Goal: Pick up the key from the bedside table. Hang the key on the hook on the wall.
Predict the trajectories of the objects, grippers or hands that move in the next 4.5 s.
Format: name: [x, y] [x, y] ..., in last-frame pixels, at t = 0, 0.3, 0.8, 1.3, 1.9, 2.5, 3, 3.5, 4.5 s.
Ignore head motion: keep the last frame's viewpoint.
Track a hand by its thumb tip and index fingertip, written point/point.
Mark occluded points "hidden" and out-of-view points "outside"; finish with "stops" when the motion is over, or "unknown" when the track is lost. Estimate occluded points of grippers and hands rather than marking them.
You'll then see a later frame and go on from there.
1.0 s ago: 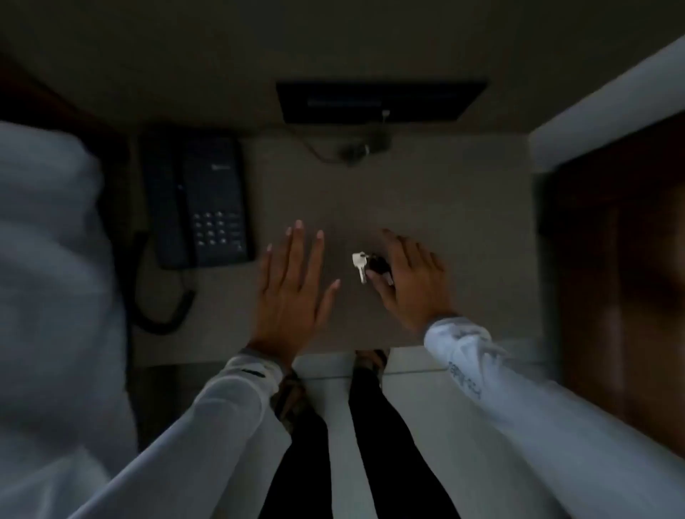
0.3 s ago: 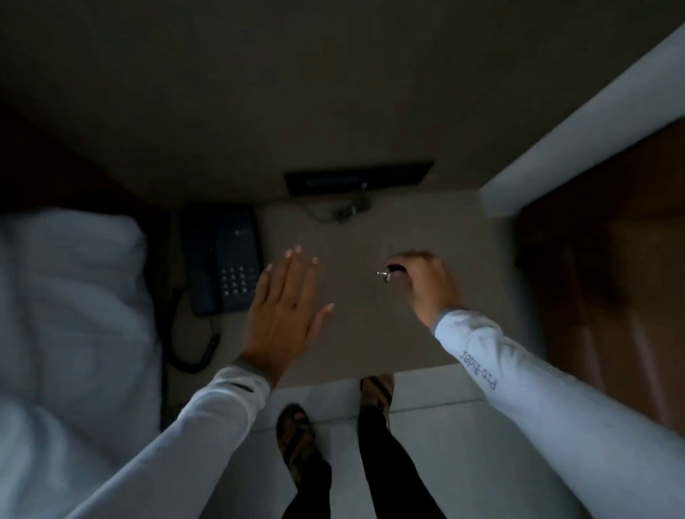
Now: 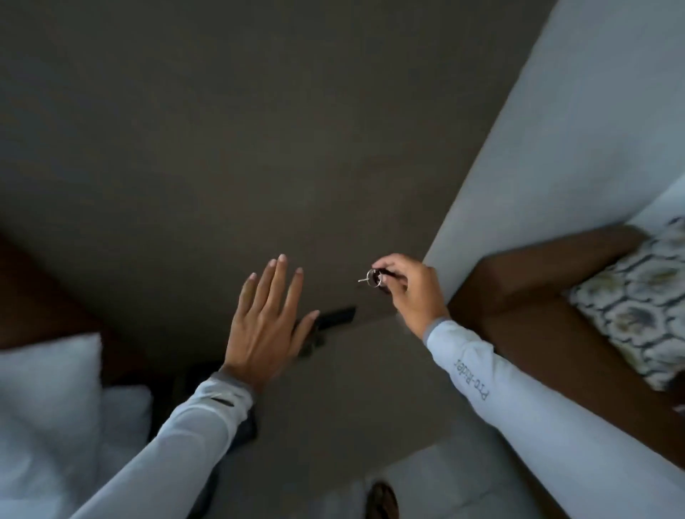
silver key with black fob: [377, 278] [608, 68] hidden hidden hidden hidden hidden hidden hidden
left hand: [313, 305]/[294, 268] [468, 69]/outside unknown
right hand: [387, 280]/[377, 270] [629, 69]/[634, 50] unknown

